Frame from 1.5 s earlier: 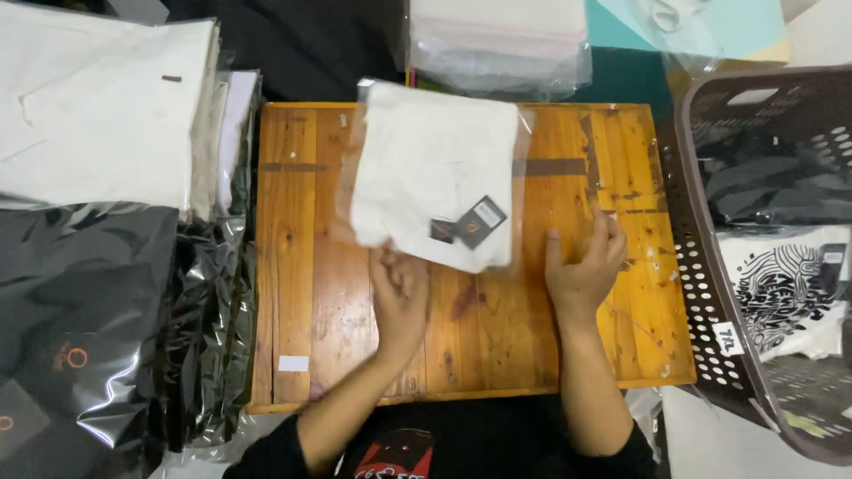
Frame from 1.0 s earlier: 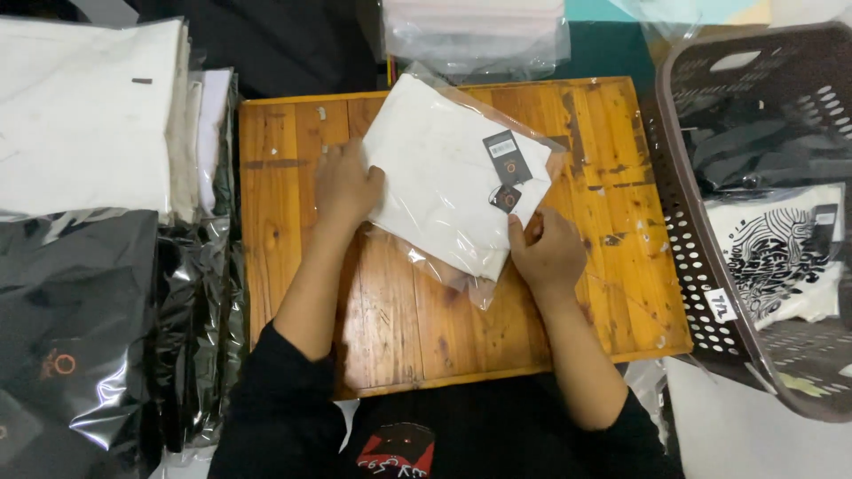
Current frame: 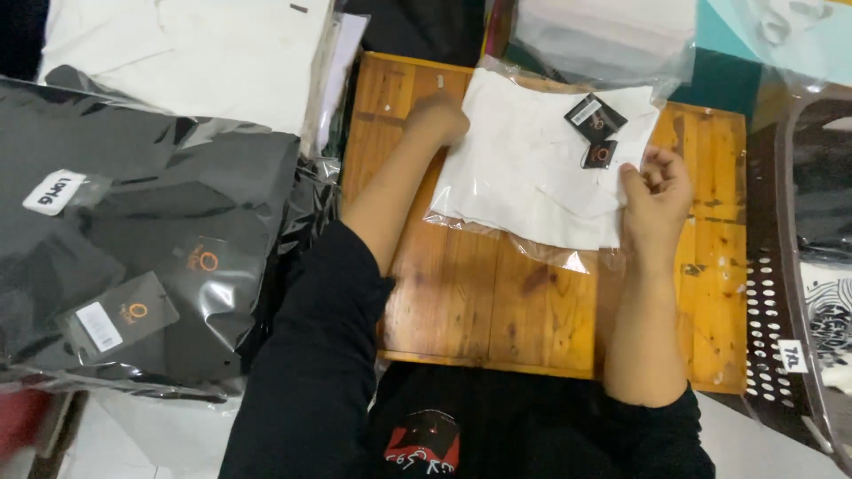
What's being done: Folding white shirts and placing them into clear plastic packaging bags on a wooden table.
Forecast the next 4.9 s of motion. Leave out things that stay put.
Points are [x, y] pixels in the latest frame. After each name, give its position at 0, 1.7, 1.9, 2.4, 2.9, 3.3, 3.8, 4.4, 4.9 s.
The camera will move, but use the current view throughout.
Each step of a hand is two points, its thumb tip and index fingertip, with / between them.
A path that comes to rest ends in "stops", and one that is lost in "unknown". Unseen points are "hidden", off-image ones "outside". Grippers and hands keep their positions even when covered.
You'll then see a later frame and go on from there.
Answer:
white shirt packed in clear bag: [549, 162] [204, 41] [203, 51] [190, 39] [204, 12] [204, 12] hidden hidden hidden
frosted bag with black print: [831, 319] [831, 319] [831, 319] [831, 319] [831, 319] [831, 319] [831, 319] [831, 319] outside
left hand: [450, 125]/[450, 122] [108, 59]/[60, 51] [98, 98]/[109, 96] [75, 8]/[42, 10] unknown
right hand: [624, 166]/[640, 149] [272, 120]/[280, 37] [287, 127]/[272, 69] [388, 187]/[388, 129] [652, 282]/[691, 251] [651, 286]/[686, 259] [663, 285]/[708, 262] [818, 342]/[830, 332] [753, 302]/[813, 286]

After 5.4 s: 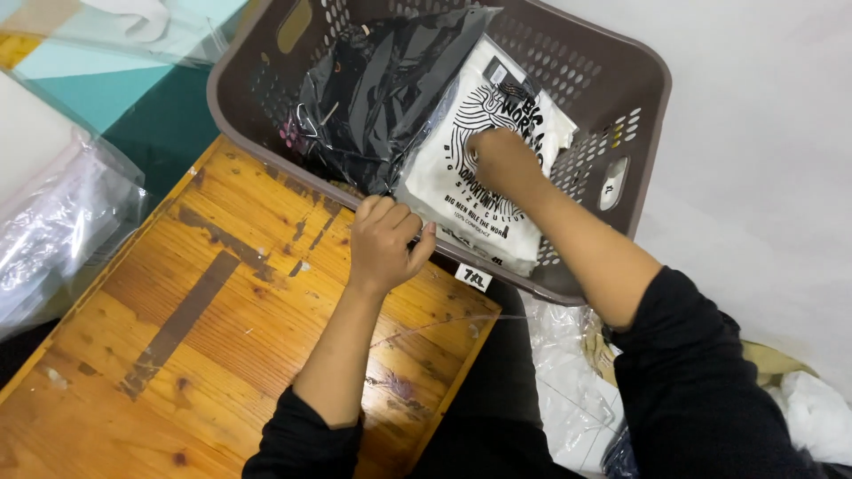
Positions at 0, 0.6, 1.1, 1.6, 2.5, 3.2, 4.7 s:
frosted bag with black print: [490, 153] [503, 139] [551, 108] [492, 141] [517, 152] [533, 140] [337, 409]
left hand: [431, 223]/[413, 236] [430, 221]/[413, 237] [431, 218]/[415, 235] [433, 221]/[414, 236] [430, 219]/[417, 232] [432, 217]/[418, 227] [191, 404]/[172, 385]
right hand: [475, 166]/[465, 154] [508, 151]/[493, 145] [588, 83]/[585, 70] [424, 220]/[459, 148] [558, 131]/[556, 124] [562, 131]/[546, 127] [308, 311]/[280, 293]

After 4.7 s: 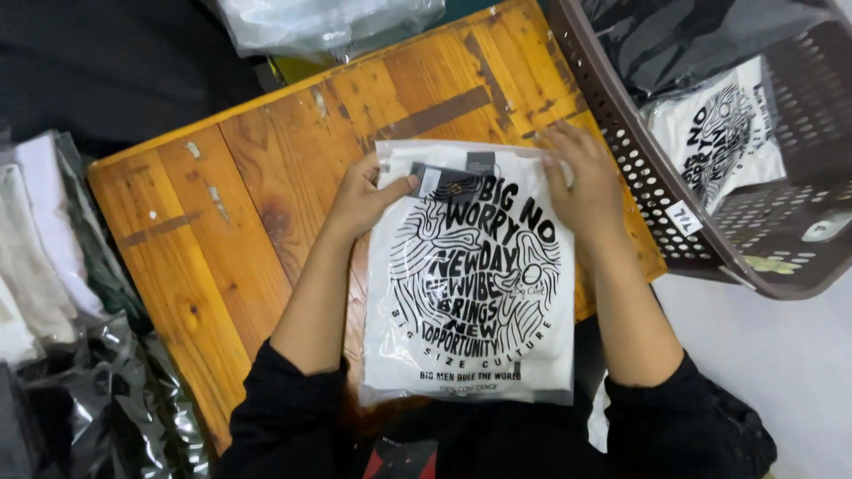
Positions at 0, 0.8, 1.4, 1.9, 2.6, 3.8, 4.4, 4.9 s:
frosted bag with black print: [469, 273] [443, 280] [436, 263] [440, 242] [444, 249] [447, 265] [439, 245] [430, 212]
folded white shirt with black tags: [469, 266] [447, 278] [438, 260] [441, 240] [440, 251] [436, 269] [424, 241] [440, 160]
left hand: [416, 180]/[413, 157] [480, 132]/[482, 98] [424, 131]/[419, 125] [309, 148]/[301, 145] [346, 149]/[349, 156] [351, 153]/[345, 127] [373, 217]/[391, 173] [357, 232]/[385, 187]
right hand: [543, 164]/[540, 134] [483, 120]/[477, 119] [491, 101]/[490, 99] [514, 92]/[514, 87] [482, 130]/[482, 143] [449, 181]/[431, 147] [466, 155]/[449, 135] [500, 60]/[514, 19]

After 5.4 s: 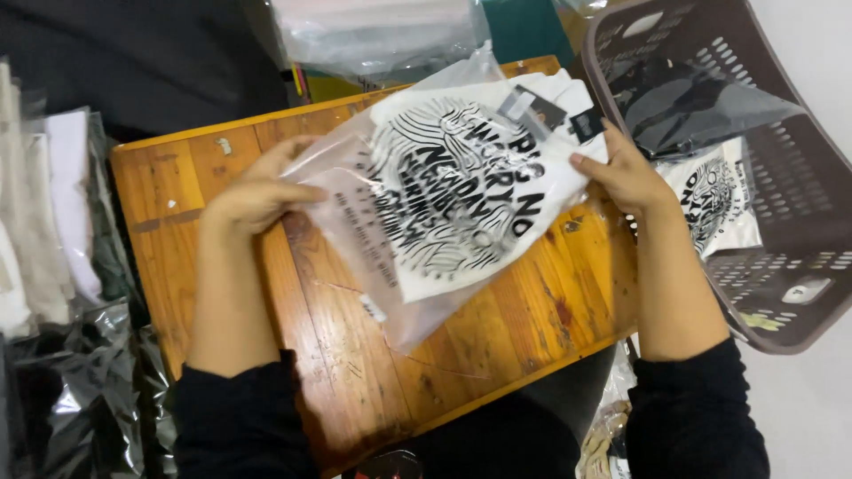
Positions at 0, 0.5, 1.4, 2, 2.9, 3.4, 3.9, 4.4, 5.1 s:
frosted bag with black print: [426, 206] [302, 236] [283, 198] [787, 286] [666, 372] [654, 357] [643, 358] [643, 358] hidden
folded white shirt with black tags: [479, 180] [481, 199] [504, 180] [500, 199] [496, 236] [502, 238] [500, 237] [495, 266] [477, 288]
left hand: [323, 200]/[327, 145] [160, 171]/[125, 122] [308, 138]/[292, 94] [463, 243]/[468, 199] [441, 242]/[417, 197] [432, 233]/[390, 189] [430, 234]/[380, 190] [402, 303]/[375, 310] [390, 215]/[381, 197]
right hand: [571, 160]/[571, 122] [565, 192]/[584, 173] [397, 307]/[384, 259] [755, 349]/[766, 315] [649, 369]/[638, 366] [639, 352]/[620, 364] [659, 364]/[650, 378] [569, 298]/[591, 276] [547, 216]/[554, 208]

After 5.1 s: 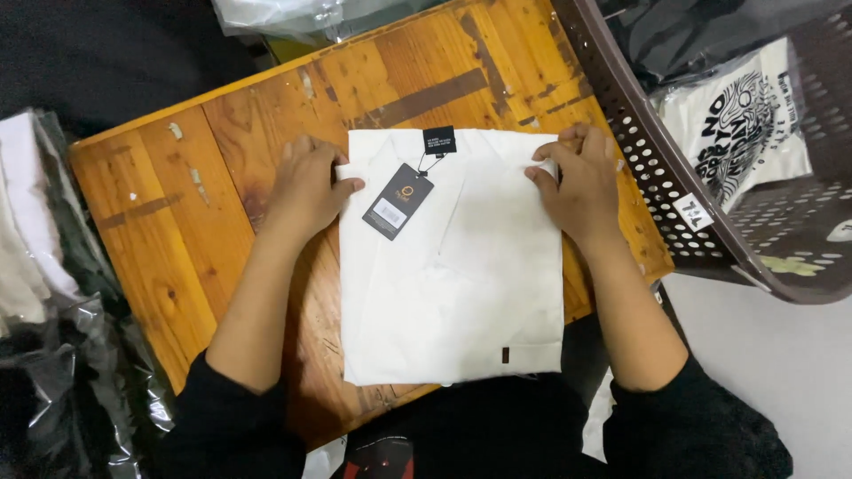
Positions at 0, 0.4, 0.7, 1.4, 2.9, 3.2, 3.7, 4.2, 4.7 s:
folded white shirt with black tags: [453, 255] [455, 244] [461, 241] [465, 219] [450, 225] stops
left hand: [356, 185]/[344, 167] [361, 149]/[350, 137] [372, 141]/[340, 107] [406, 175]/[386, 126] [420, 235]/[381, 185] [422, 233]/[380, 182] [422, 234]/[382, 183] [421, 235]/[376, 186] [420, 231]/[363, 185]
right hand: [530, 169]/[538, 158] [569, 140]/[583, 134] [559, 137]/[576, 121] [461, 326]/[456, 265] [517, 219]/[540, 174] stops

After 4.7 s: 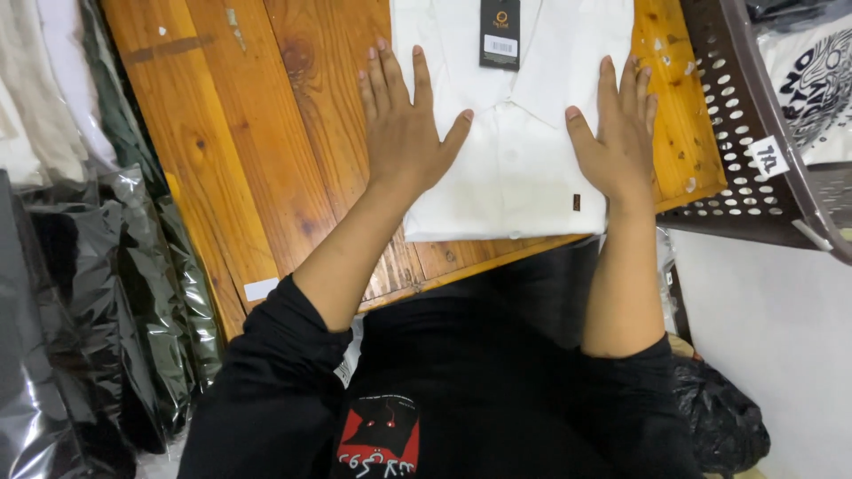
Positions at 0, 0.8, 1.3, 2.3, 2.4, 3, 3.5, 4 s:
left hand: [469, 110]/[415, 47] [468, 99]/[415, 48] [468, 109]/[413, 61] outside outside outside outside outside
right hand: [576, 111]/[612, 59] [571, 98]/[605, 52] [571, 98]/[602, 46] outside outside outside outside outside

